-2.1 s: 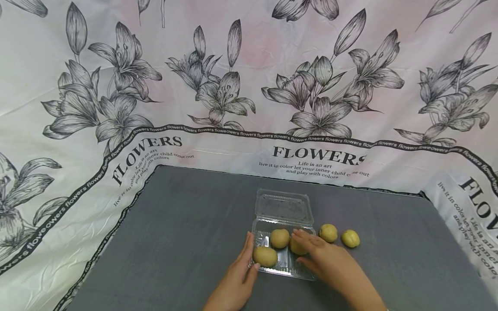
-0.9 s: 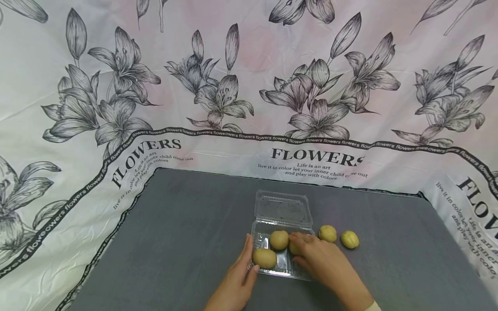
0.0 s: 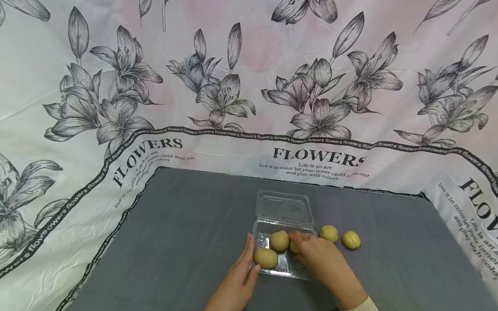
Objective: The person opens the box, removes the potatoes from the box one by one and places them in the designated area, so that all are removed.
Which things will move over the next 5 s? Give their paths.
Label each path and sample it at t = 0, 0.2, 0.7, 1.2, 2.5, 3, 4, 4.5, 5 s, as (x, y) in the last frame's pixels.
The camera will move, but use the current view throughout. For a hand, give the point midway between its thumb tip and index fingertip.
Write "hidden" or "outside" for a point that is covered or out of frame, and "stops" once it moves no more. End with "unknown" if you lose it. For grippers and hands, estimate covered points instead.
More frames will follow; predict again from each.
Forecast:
yellow potato: (296, 246) (296, 246) (295, 245) (297, 244) (310, 239) (315, 236) (326, 234) (332, 233) (339, 232)
right hand: (297, 248) (297, 247) (296, 246) (299, 246) (311, 238) (316, 237) (327, 233) (332, 233) (339, 231)

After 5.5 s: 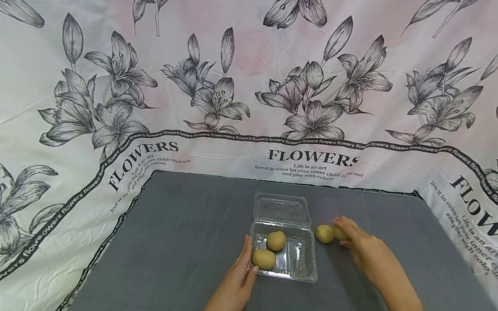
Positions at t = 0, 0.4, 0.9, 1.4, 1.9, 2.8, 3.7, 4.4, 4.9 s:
yellow potato: (340, 232) (345, 232) (353, 233) (360, 234) (364, 236) (367, 239) (366, 240) (371, 245) (371, 245)
right hand: (340, 230) (345, 230) (351, 231) (358, 232) (362, 235) (365, 239) (365, 240) (364, 238) (340, 232)

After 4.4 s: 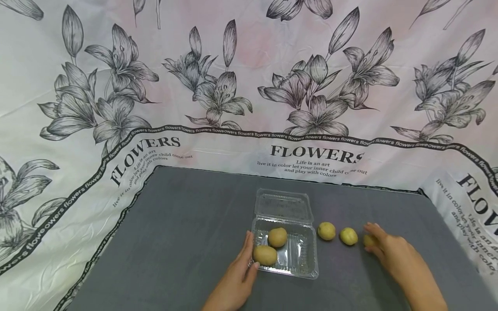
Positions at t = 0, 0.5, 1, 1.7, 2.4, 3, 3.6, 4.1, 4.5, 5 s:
right hand: (367, 236) (343, 230) (310, 233) (284, 243) (281, 244) (279, 244) (279, 245) (280, 245) (280, 241) (281, 246)

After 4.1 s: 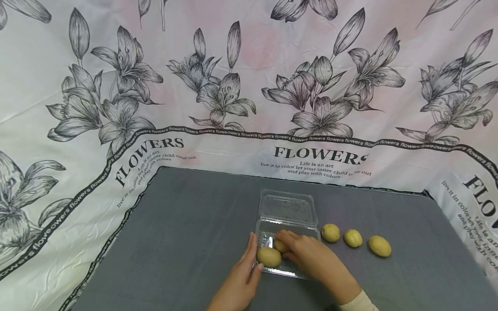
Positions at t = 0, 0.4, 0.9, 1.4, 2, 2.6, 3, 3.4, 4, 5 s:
yellow potato: (281, 243) (282, 244) (284, 246) (285, 247) (291, 244) (303, 240) (315, 237) (323, 235) (333, 241) (339, 251)
right hand: (283, 247) (283, 243) (285, 248) (287, 249) (293, 246) (307, 241) (316, 239) (325, 237) (335, 241) (339, 252)

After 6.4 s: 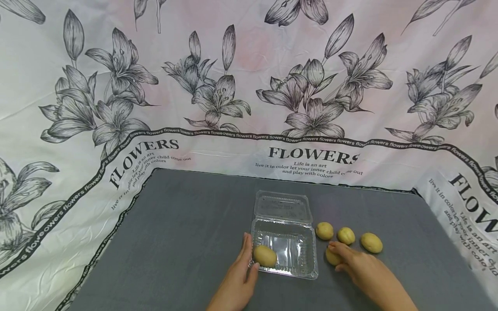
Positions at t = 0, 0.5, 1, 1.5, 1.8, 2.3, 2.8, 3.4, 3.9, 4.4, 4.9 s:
right hand: (334, 256) (334, 257) (335, 254) (326, 250) (317, 249) (308, 248) (297, 249) (286, 250) (276, 253) (269, 253) (266, 253)

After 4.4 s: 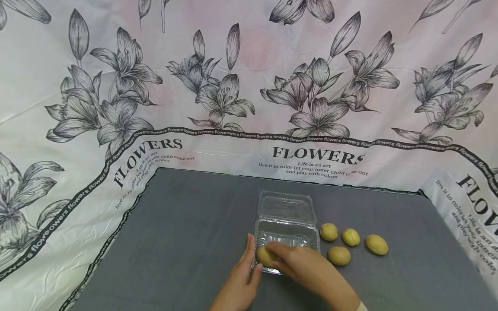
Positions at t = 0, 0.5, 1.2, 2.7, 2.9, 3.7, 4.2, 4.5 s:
yellow potato: (267, 257) (267, 256) (267, 255) (269, 254) (272, 253) (282, 251) (288, 250) (291, 248)
right hand: (272, 254) (269, 254) (269, 256) (269, 253) (273, 251) (284, 249) (289, 249) (293, 248)

